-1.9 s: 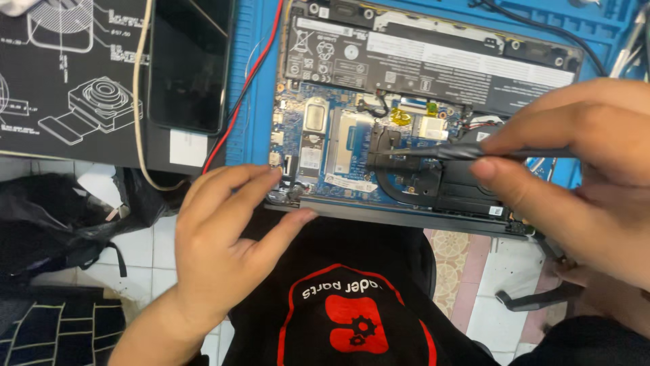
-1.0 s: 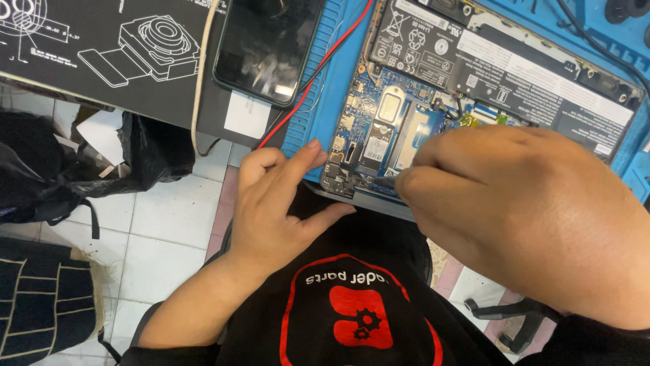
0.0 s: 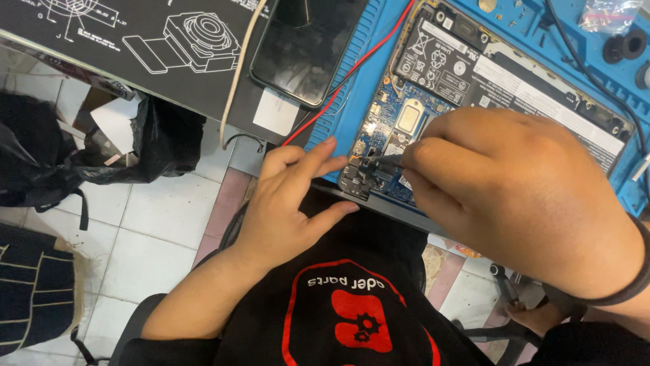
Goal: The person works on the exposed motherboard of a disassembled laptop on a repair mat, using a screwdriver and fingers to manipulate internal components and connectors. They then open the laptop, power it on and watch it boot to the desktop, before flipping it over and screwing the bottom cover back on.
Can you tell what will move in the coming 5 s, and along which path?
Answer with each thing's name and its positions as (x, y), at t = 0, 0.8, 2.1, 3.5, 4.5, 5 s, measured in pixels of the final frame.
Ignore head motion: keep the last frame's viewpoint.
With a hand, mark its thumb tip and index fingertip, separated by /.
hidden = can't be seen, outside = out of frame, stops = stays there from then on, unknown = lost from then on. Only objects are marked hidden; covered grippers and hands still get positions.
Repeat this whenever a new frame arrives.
silver precision screwdriver: (398, 161) (376, 154) hidden hidden (590, 118) (617, 158)
left hand: (352, 208)/(331, 137) (347, 204)/(329, 138) (341, 209)/(325, 140) (344, 210)/(323, 138) (345, 221)/(333, 161) (361, 205)/(349, 123)
right hand: (413, 184)/(430, 173) (397, 171)/(426, 167) (402, 182)/(401, 159) (406, 192)/(405, 168) (580, 141)/(597, 117) (608, 167)/(648, 157)

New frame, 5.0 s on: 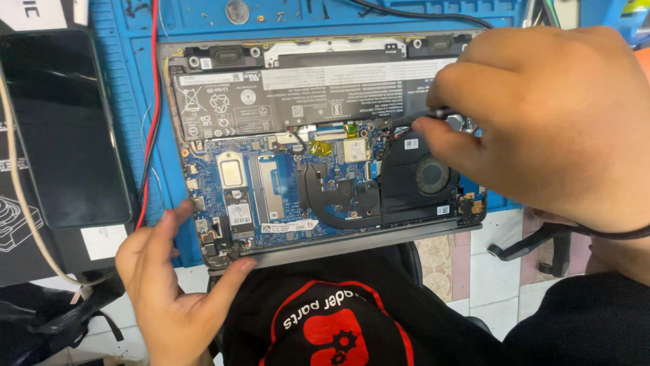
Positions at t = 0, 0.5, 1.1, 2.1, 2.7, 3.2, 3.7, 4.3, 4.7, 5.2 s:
silver precision screwdriver: (432, 115) hidden hidden (468, 108) (462, 117) (460, 138) (502, 133) (514, 121) (455, 116) (452, 119)
left hand: (252, 262)/(177, 208) (249, 263)/(168, 207) (248, 262)/(174, 212) (247, 262)/(180, 212) (236, 253)/(175, 217) (236, 247)/(173, 218) (252, 245)/(186, 212) (252, 248)/(188, 212) (248, 251)/(184, 215) (250, 253)/(186, 218)
right hand: (432, 126)/(454, 103) (407, 126)/(452, 121) (429, 135)/(410, 102) (477, 127)/(471, 96) (480, 135)/(479, 105) (497, 160)/(496, 134) (502, 147)/(502, 151) (509, 145)/(513, 141) (480, 138)/(482, 108) (472, 146)/(473, 117)

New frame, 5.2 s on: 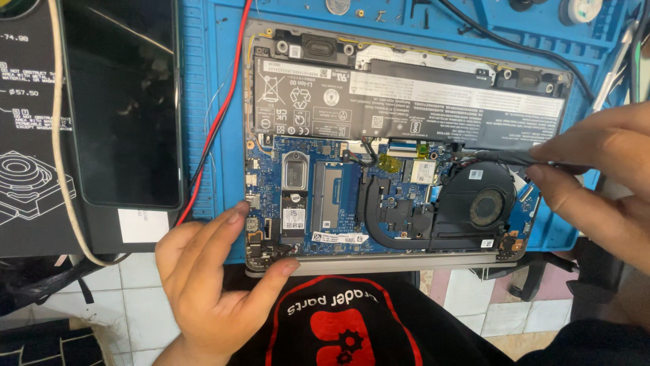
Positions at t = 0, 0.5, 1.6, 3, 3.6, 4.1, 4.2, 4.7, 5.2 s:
silver precision screwdriver: (518, 158) (514, 154) (531, 144) (321, 157) (308, 154) hidden hidden hidden hidden
left hand: (293, 258)/(238, 215) (302, 256)/(245, 212) (335, 256)/(285, 184) (340, 256)/(292, 190) (335, 247)/(270, 162) (316, 193)/(304, 153) (304, 181)/(304, 168) (312, 176)/(286, 157) (310, 218)/(285, 167)
right hand: (534, 188)/(541, 160) (533, 169)/(536, 151) (514, 151)/(511, 163) (365, 185)/(351, 160) (351, 169)/(377, 139) (389, 173)/(366, 144) (391, 173)/(376, 149) (353, 160)/(340, 119) (344, 170)/(300, 135)

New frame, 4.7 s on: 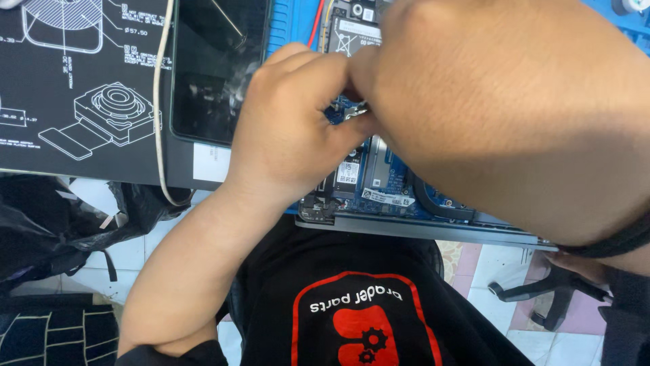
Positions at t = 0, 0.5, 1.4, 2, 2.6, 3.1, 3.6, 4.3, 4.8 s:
silver precision screwdriver: hidden hidden hidden hidden hidden hidden (545, 119) (559, 119) (544, 119)
left hand: (381, 119)/(364, 93) (370, 167)/(353, 113) (366, 172)/(355, 114) (361, 176)/(342, 110) (366, 215)/(347, 129) (367, 217)/(344, 132) (370, 221)/(345, 139) (370, 227)/(329, 147) (365, 226)/(326, 147)
right hand: (422, 105)/(411, 69) (414, 111)/(376, 77) (430, 154)/(415, 111) (450, 129)/(408, 80) (431, 98)/(423, 64) (436, 105)/(405, 64) (548, 137)/(569, 108) (567, 127)/(594, 108) (567, 150)/(560, 115)

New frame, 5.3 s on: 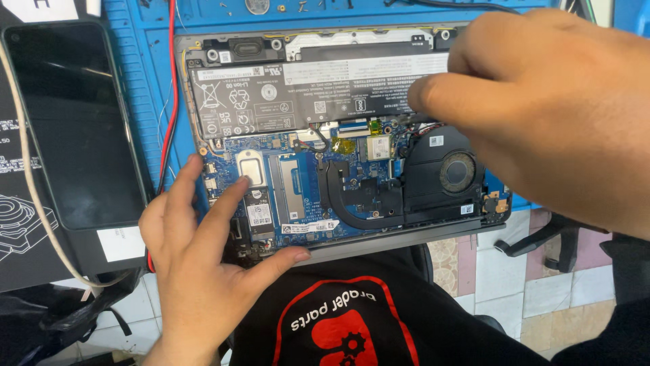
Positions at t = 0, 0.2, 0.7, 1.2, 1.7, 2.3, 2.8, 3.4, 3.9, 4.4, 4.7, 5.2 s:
silver precision screwdriver: (418, 119) (420, 119) (525, 104) (508, 168) (515, 125) (448, 132) (444, 132) hidden hidden hidden hidden hidden
left hand: (302, 258)/(242, 192) (302, 257)/(243, 194) (286, 233)/(244, 194) (401, 236)/(386, 199) (399, 232)/(389, 155) (411, 230)/(389, 150) (409, 229)/(388, 149) (408, 236)/(388, 154) (413, 247)/(387, 154) (412, 245)/(386, 152) (410, 240)/(388, 152) (416, 236)/(387, 151)
right hand: (449, 122)/(438, 93) (461, 128)/(462, 114) (534, 126)/(535, 95) (530, 175)/(533, 148) (522, 148)/(533, 111) (471, 146)/(474, 125) (466, 140)/(468, 122) (503, 183)/(454, 136) (498, 165)/(467, 129) (466, 166)/(453, 124) (475, 156)/(449, 114) (475, 173)/(447, 127)

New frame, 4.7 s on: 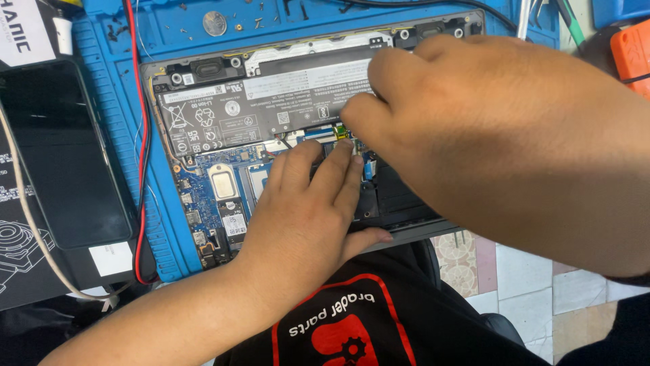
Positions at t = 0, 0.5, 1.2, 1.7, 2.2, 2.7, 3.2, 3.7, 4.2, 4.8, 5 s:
silver precision screwdriver: hidden hidden (434, 117) (535, 116) (541, 154) (534, 163) (543, 169) (554, 154) (570, 127) (574, 110) (569, 111)
left hand: (384, 245)/(355, 159) (389, 240)/(355, 157) (383, 233)/(356, 158) (378, 241)/(346, 158) (383, 228)/(357, 146) (388, 252)/(351, 160) (386, 253)/(351, 163) (277, 287)/(222, 236) (153, 295)/(138, 263) (150, 297)/(137, 269) (155, 301)/(143, 276)
right hand: (437, 158)/(407, 118) (441, 174)/(407, 131) (449, 147)/(479, 114) (550, 124)/(558, 114) (559, 169)/(567, 157) (549, 175)/(556, 167) (557, 181)/(559, 177) (584, 176)/(573, 166) (572, 171)/(589, 158) (570, 156)/(579, 143) (561, 149)/(571, 144)

